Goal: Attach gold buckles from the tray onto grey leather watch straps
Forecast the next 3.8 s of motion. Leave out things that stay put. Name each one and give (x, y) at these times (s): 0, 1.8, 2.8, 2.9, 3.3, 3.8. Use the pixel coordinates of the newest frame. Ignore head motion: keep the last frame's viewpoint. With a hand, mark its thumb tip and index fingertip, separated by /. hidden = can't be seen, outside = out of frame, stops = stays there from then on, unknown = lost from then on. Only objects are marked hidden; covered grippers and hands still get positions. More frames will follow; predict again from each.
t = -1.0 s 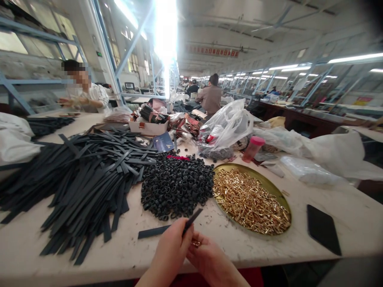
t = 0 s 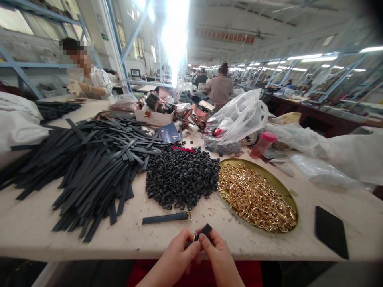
grey leather watch strap: (201, 235) hidden hidden (193, 219) (192, 233) (190, 241)
dark keeper loop: hidden hidden hidden (201, 216) (200, 230) (197, 238)
right hand: (200, 235)/(196, 234) (217, 188)/(212, 190) unknown

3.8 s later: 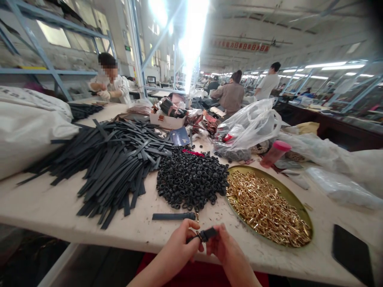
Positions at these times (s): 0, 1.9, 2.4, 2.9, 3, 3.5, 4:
grey leather watch strap: (197, 238) (198, 251) (196, 240) (195, 231) (189, 232) (199, 224) (199, 224)
grey leather watch strap: hidden hidden hidden (142, 221) (157, 243) (188, 255) (182, 237)
gold buckle: (199, 236) (205, 240) hidden hidden hidden (217, 218) (217, 218)
dark keeper loop: (205, 236) hidden hidden (209, 224) (210, 224) (212, 221) (213, 219)
left hand: (199, 241)/(199, 231) (200, 252)/(206, 232) (145, 185)/(146, 184) (142, 212)/(151, 208) (154, 244)/(166, 236) (193, 240)/(202, 250) (186, 218)/(198, 222)
right hand: (214, 227)/(208, 237) (204, 243)/(196, 235) unknown

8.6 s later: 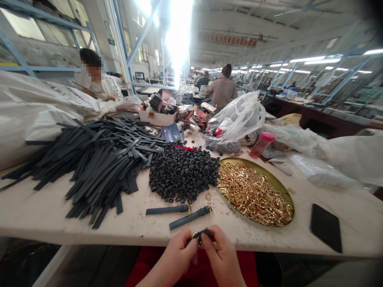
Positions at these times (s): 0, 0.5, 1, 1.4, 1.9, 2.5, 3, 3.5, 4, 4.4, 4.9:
grey leather watch strap: (200, 237) (202, 242) (195, 229) (187, 217) (194, 216) (196, 234) (193, 231) (197, 240) (198, 272) (199, 257) (194, 226)
gold buckle: (196, 236) (196, 239) (191, 227) (193, 228) (195, 229) (198, 230) (205, 231) (211, 231) hidden hidden hidden
dark keeper loop: hidden hidden hidden hidden (202, 209) (204, 232) (200, 228) hidden hidden hidden hidden
left hand: (199, 239)/(196, 248) (199, 244)/(195, 254) (198, 231)/(189, 235) (192, 215)/(193, 222) (198, 214)/(198, 222) (199, 232)/(197, 226) (198, 234)/(197, 233) (202, 244)/(201, 238) (200, 276)/(208, 262) (200, 265)/(206, 276) (160, 198)/(162, 195)
right hand: (203, 235)/(201, 239) (201, 241)/(202, 247) (199, 227)/(197, 234) (209, 189)/(203, 189) (204, 205)/(205, 209) (210, 221)/(202, 228) (202, 221)/(204, 230) (201, 234)/(204, 236) (210, 269)/(207, 272) (205, 254)/(202, 258) (203, 223)/(208, 203)

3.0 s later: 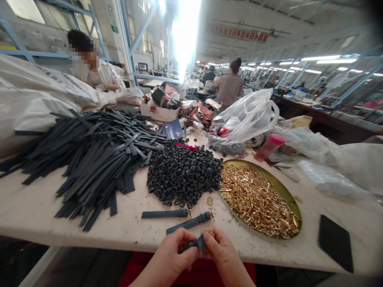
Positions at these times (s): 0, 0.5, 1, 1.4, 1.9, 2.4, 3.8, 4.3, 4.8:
grey leather watch strap: (193, 246) (197, 256) outside (198, 274) (193, 234) (192, 227) (196, 226) stops
grey leather watch strap: hidden hidden hidden hidden hidden (126, 176) (183, 235) (182, 253) (164, 226)
gold buckle: (205, 244) (212, 247) hidden hidden hidden hidden hidden hidden (216, 218)
dark keeper loop: (201, 242) hidden hidden hidden hidden hidden hidden hidden (212, 219)
dark keeper loop: hidden hidden hidden hidden hidden hidden hidden (203, 206) (206, 240)
left hand: (199, 250)/(197, 247) (203, 264)/(201, 253) outside/(208, 284) outside (157, 202)/(160, 199) (121, 195)/(128, 188) (186, 228)/(190, 230) (186, 239)/(191, 230) (152, 216)/(145, 204)
right hand: (203, 234)/(204, 243) (201, 249)/(204, 249) outside (205, 273)/(201, 276) (203, 231)/(209, 210) (205, 225)/(213, 205) (202, 196)/(200, 198) (205, 199)/(204, 206) (211, 243)/(210, 233)

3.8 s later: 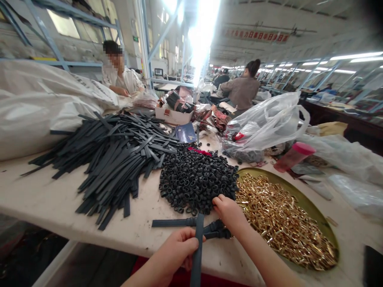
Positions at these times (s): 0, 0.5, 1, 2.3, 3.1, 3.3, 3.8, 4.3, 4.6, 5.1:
grey leather watch strap: (197, 250) (197, 271) (178, 237) (190, 248) (147, 267) (145, 284) outside (210, 285) (206, 258) (210, 273)
dark keeper loop: hidden (219, 218) (224, 260) (226, 236) hidden hidden hidden (222, 260) (227, 249) (228, 248)
left hand: (201, 243)/(205, 245) (202, 255)/(207, 245) (168, 226)/(160, 211) (206, 236)/(206, 233) (177, 262)/(176, 255) (172, 285)/(170, 268) outside/(169, 273) (214, 282)/(217, 271) (213, 255)/(215, 261) (217, 266)/(226, 274)
right hand: (216, 206)/(214, 208) (221, 211)/(219, 218) (230, 265)/(227, 252) (226, 242)/(226, 235) outside/(186, 283) outside outside (225, 260)/(220, 256) (229, 249)/(226, 243) (231, 246)/(222, 243)

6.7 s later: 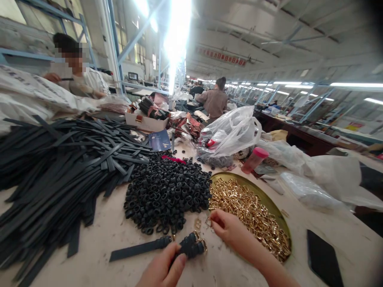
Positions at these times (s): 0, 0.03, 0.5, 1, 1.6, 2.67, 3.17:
grey leather watch strap: (177, 259) (179, 255) (175, 267) outside outside outside outside
gold buckle: (209, 222) (206, 227) (189, 266) outside outside outside outside
left hand: (187, 253)/(186, 262) (188, 251)/(187, 259) (185, 269)/(181, 276) outside outside outside outside
right hand: (214, 220)/(210, 223) (211, 225)/(206, 227) outside/(181, 266) outside/(182, 283) outside outside outside

